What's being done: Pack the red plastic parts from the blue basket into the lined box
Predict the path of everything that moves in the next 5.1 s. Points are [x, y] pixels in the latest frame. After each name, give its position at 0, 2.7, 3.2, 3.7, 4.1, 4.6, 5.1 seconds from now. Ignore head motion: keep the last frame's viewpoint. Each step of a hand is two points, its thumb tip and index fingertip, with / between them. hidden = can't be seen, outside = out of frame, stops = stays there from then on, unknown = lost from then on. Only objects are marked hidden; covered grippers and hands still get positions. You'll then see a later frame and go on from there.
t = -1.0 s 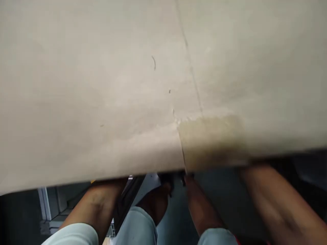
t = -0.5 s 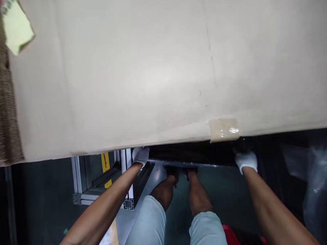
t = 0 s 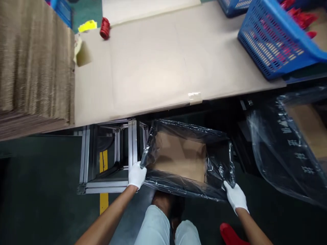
black plastic-lined box: [186, 161] [74, 182] [62, 176] [62, 176] [62, 176] [62, 176] hidden
box with loose clear liner: [299, 140] [299, 140] [299, 140] [299, 140] [299, 140] [299, 140] outside
right hand: [225, 180]/[224, 183] [141, 154]/[143, 157] [158, 184]/[158, 185] [207, 205]/[211, 201] [219, 195]/[213, 193] [269, 219]/[258, 217] outside

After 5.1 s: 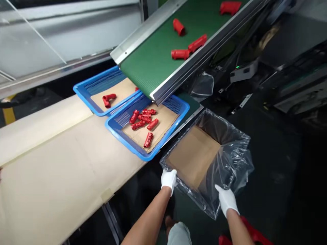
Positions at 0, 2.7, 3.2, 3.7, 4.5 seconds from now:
box with loose clear liner: [205, 160] [207, 150] stops
red plastic part: [138, 125] [138, 125] [139, 125] [139, 125] [189, 147]
red plastic part: [153, 125] [153, 125] [152, 122] [151, 120] [208, 152]

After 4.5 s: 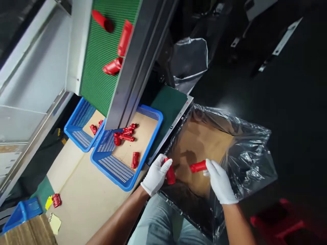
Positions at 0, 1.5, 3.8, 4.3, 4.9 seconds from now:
red plastic part: [135, 160] [135, 160] [185, 186] hidden hidden

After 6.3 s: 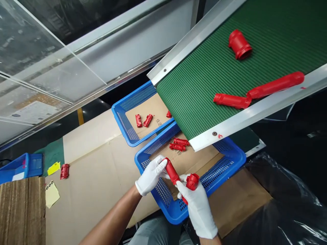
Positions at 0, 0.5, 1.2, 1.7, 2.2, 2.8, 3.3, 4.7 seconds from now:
red plastic part: [172, 171] [179, 175] [192, 194] [208, 208] [200, 208] [207, 213] stops
red plastic part: [190, 187] [202, 190] [242, 218] [213, 213] [204, 212] [208, 216] stops
red plastic part: [178, 147] [178, 147] [178, 147] [178, 147] [178, 147] [178, 147] hidden outside
red plastic part: [181, 142] [181, 142] [181, 142] [181, 142] [181, 142] [181, 142] hidden [268, 236]
short red plastic part: [138, 120] [138, 120] [138, 120] hidden hidden [184, 180] [140, 120] [140, 120]
left hand: [168, 160]/[167, 166] [174, 163]/[173, 170] [193, 183]/[187, 190] [222, 213]/[218, 206] [219, 209]/[215, 204] outside [181, 150]/[181, 146] outside
right hand: [174, 180]/[179, 181] [197, 176]/[195, 182] [246, 210]/[242, 195] [210, 204]/[209, 204] [202, 204]/[201, 202] [222, 202]/[217, 203] [197, 162]/[197, 154] [281, 240]/[267, 234]

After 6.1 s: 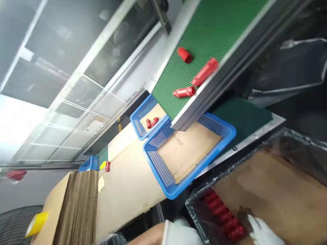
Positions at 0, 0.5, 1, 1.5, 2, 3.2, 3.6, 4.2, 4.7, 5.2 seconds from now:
short red plastic part: [149, 123] [138, 134] [124, 149] [107, 167] [85, 227] outside outside outside outside hidden
short red plastic part: [155, 122] [155, 122] [136, 130] [108, 172] [107, 220] outside hidden hidden hidden hidden
short red plastic part: hidden [152, 107] [128, 132] [102, 159] [88, 209] outside outside outside hidden hidden
right hand: [249, 204]/[240, 202] [150, 129]/[153, 128] [154, 110]/[158, 108] [105, 166]/[111, 164] [88, 214]/[100, 214] outside outside outside outside outside

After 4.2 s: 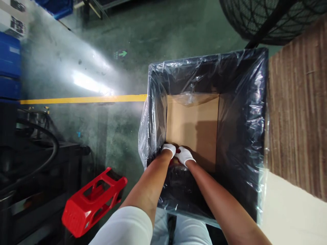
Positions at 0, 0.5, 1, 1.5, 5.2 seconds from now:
right hand: [173, 151]/[176, 152] [171, 157]/[173, 154] outside unknown

